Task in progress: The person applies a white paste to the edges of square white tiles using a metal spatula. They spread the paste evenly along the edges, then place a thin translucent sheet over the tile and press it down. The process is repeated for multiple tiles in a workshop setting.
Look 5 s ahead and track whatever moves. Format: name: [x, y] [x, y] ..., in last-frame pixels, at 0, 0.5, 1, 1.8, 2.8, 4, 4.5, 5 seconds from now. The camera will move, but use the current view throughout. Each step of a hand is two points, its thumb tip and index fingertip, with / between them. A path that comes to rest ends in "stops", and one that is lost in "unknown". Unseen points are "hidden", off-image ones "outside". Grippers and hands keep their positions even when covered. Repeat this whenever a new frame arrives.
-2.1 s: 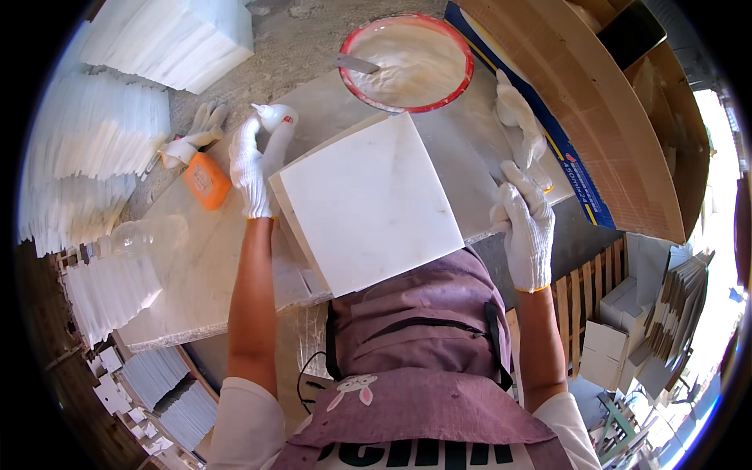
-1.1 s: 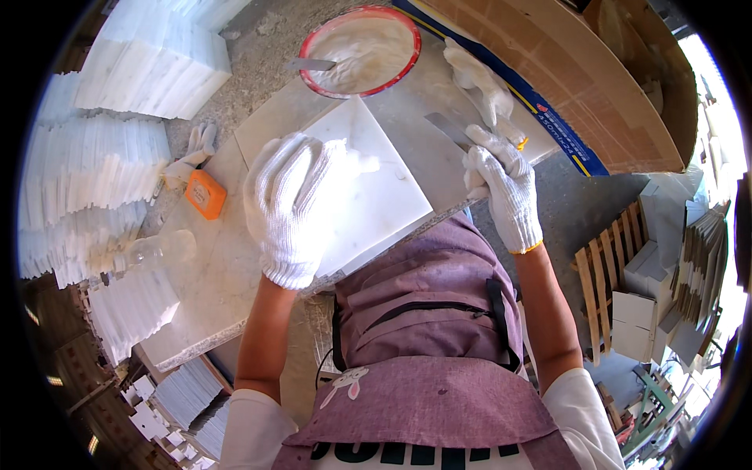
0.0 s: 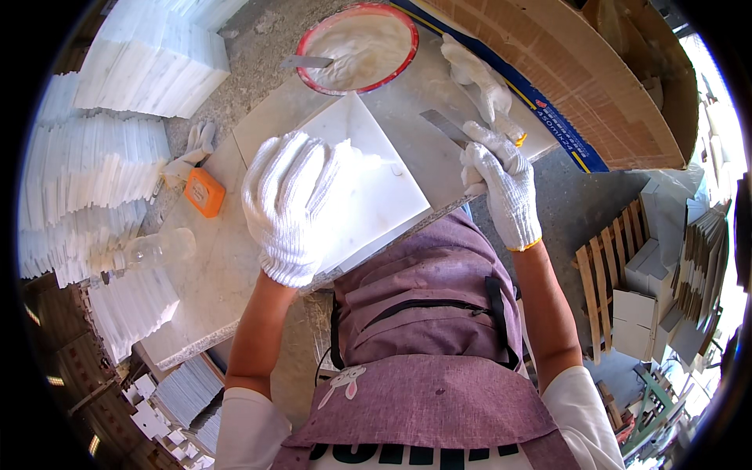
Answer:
small white glue bottle: [340, 153] [340, 153] [342, 155] [331, 149] [256, 143] [245, 138] stops
flat metal scraper blade: [444, 127] [444, 127] [444, 127] [453, 121] [361, 77] [449, 163] [448, 153] [543, 123]
left hand: [329, 177]/[338, 152] [332, 178]/[342, 153] [332, 180]/[342, 153] [320, 173]/[323, 145] [261, 148]/[242, 134] [316, 203]/[290, 172] [352, 207]/[335, 170] [387, 188]/[335, 128]
right hand: [476, 149]/[467, 131] [474, 148]/[468, 133] [474, 148]/[468, 132] [482, 146]/[473, 129] [390, 73]/[381, 68] [484, 177]/[477, 153] [485, 176]/[482, 150] [546, 163]/[530, 151]

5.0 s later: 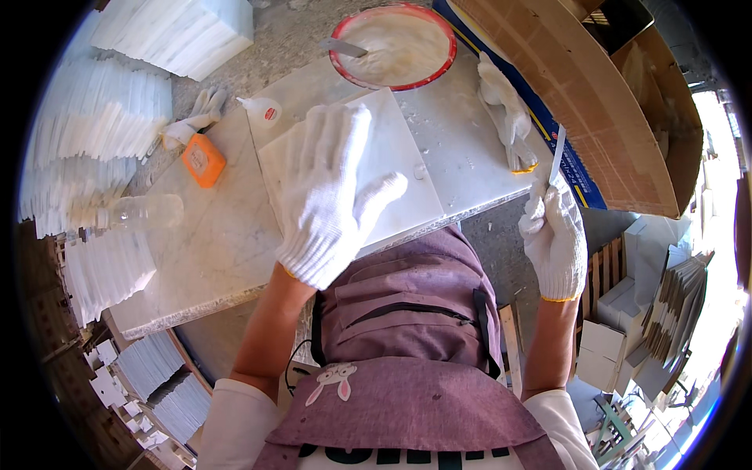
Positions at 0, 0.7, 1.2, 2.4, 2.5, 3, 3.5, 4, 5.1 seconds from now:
flat metal scraper blade: [558, 155] [423, 138] [393, 152] [389, 165] [390, 186] [386, 154] [384, 166] [503, 180] [317, 157]
left hand: [404, 189]/[364, 120] [473, 309]/[491, 274] [425, 252]/[430, 229] [418, 243]/[437, 227] [419, 245]/[434, 227] [431, 252]/[435, 223] [419, 244]/[435, 223] [424, 247]/[437, 236] [356, 205]/[362, 193]
right hand: [554, 192]/[541, 179] [463, 148]/[446, 129] [444, 151]/[423, 137] [446, 177]/[423, 153] [450, 190]/[425, 167] [443, 159]/[421, 143] [440, 170]/[416, 149] [512, 190]/[501, 165] [471, 167]/[469, 109]

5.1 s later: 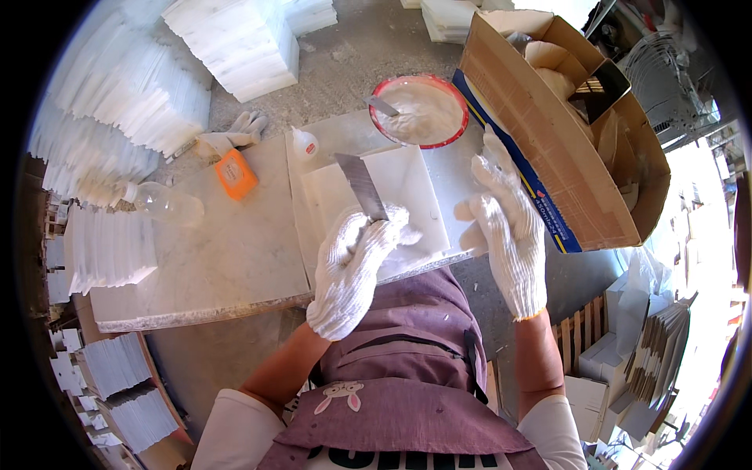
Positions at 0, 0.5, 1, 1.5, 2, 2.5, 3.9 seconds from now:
flat metal scraper blade: [362, 187] [379, 171] [402, 153] [392, 155] [391, 155] [400, 157] [397, 172]
flat metal scraper blade: [382, 106] [396, 128] [414, 159] [380, 178] [384, 176] [388, 180] [439, 144]
left hand: [387, 229]/[392, 221] [367, 211]/[375, 206] [394, 192]/[400, 200] [388, 187]/[393, 195] [387, 191]/[388, 199] [390, 189]/[390, 198] [369, 205]/[369, 182]
right hand: [478, 207]/[477, 166] [377, 107]/[375, 93] [454, 157]/[461, 148] [415, 207]/[406, 181] [419, 200]/[403, 176] [424, 196]/[412, 177] [461, 179]/[449, 157]

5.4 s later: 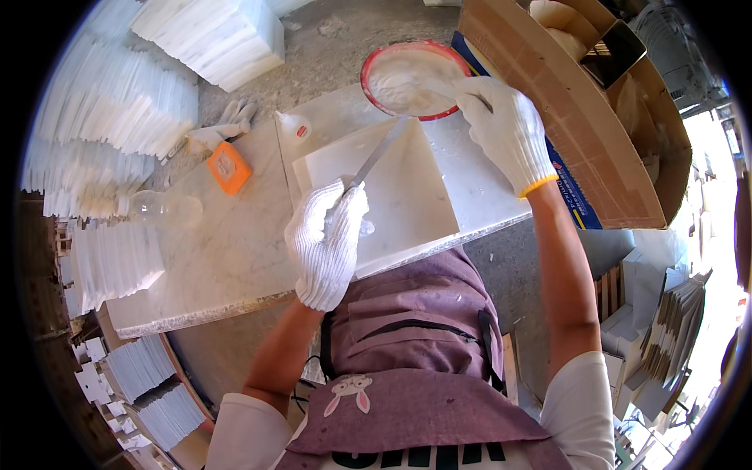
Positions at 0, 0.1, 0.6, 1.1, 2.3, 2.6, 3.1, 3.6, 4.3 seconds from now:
flat metal scraper blade: [378, 152] [376, 148] [390, 174] [495, 229] [462, 229] [433, 216] [436, 214] [479, 258] hidden
left hand: [353, 198]/[345, 181] [353, 193]/[346, 180] [360, 220]/[360, 209] [470, 289]/[470, 269] [379, 250]/[379, 225] [373, 249]/[374, 225] [317, 223]/[320, 202] [316, 220]/[322, 203] [275, 180]/[263, 163]
right hand: [469, 99]/[462, 87] [463, 87]/[456, 78] [480, 217]/[484, 180] [474, 263]/[465, 246] [473, 246]/[472, 230] [457, 217]/[449, 206] [460, 217]/[454, 206] [499, 257]/[487, 249] [518, 220]/[509, 213]

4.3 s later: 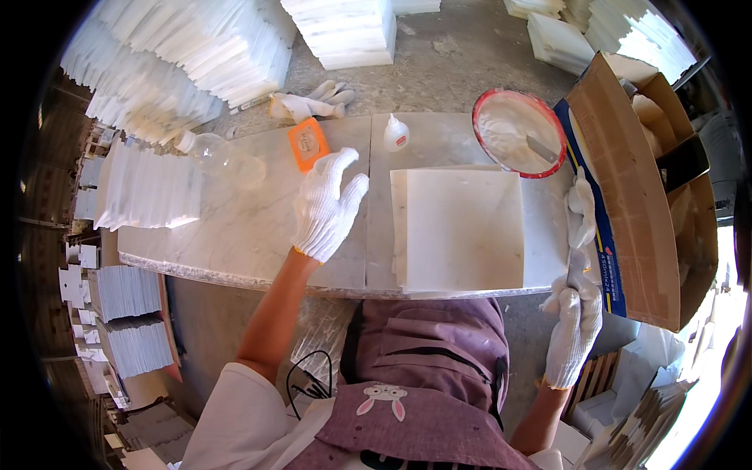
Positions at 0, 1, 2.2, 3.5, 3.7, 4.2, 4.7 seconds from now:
loose white work glove with yellow cuff: [309, 105] [309, 105] [304, 153] [339, 250] [332, 251] [326, 244] [323, 242]
clear plastic bottle with white cap: [226, 161] [226, 161] [226, 161] [274, 223] [273, 224] [267, 216] [265, 207]
left hand: [359, 178]/[352, 157] [341, 160]/[326, 141] [273, 134]/[274, 111] [274, 234]/[260, 187] [264, 232]/[255, 187] [235, 225]/[259, 175] [237, 218]/[253, 165]
right hand: [571, 291]/[564, 282] [559, 143]/[557, 123] [302, 146]/[278, 115] [350, 209]/[350, 199] [350, 214]/[344, 204] [343, 225]/[338, 210] [344, 218]/[341, 205]

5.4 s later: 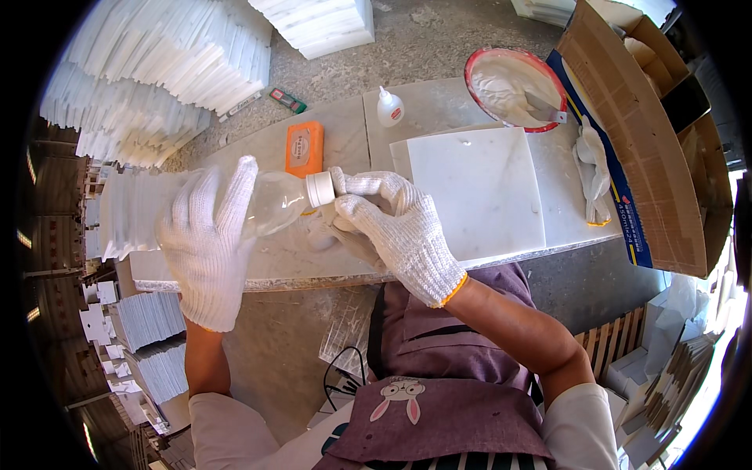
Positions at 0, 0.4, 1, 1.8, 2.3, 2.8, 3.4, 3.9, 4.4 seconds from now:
loose white work glove with yellow cuff: [330, 230] [328, 230] [323, 231] [601, 255] [528, 260] [518, 262] [522, 256] [526, 268] [521, 261]
clear plastic bottle with white cap: [264, 203] [264, 204] [265, 205] [220, 157] [232, 166] stops
left hand: [238, 220]/[249, 163] [236, 217]/[248, 163] [250, 223]/[252, 170] [242, 146]/[206, 147] [442, 240]/[451, 209] [479, 254]/[500, 226] [481, 254]/[500, 227] [484, 252]/[500, 225] [479, 255]/[504, 223]
right hand: [344, 200]/[343, 187] [343, 198]/[338, 188] [332, 198]/[334, 189] [672, 258]/[676, 225] [566, 220]/[562, 198] [550, 236]/[541, 218] [548, 218]/[537, 207] [553, 237]/[540, 223] [548, 226]/[539, 211]

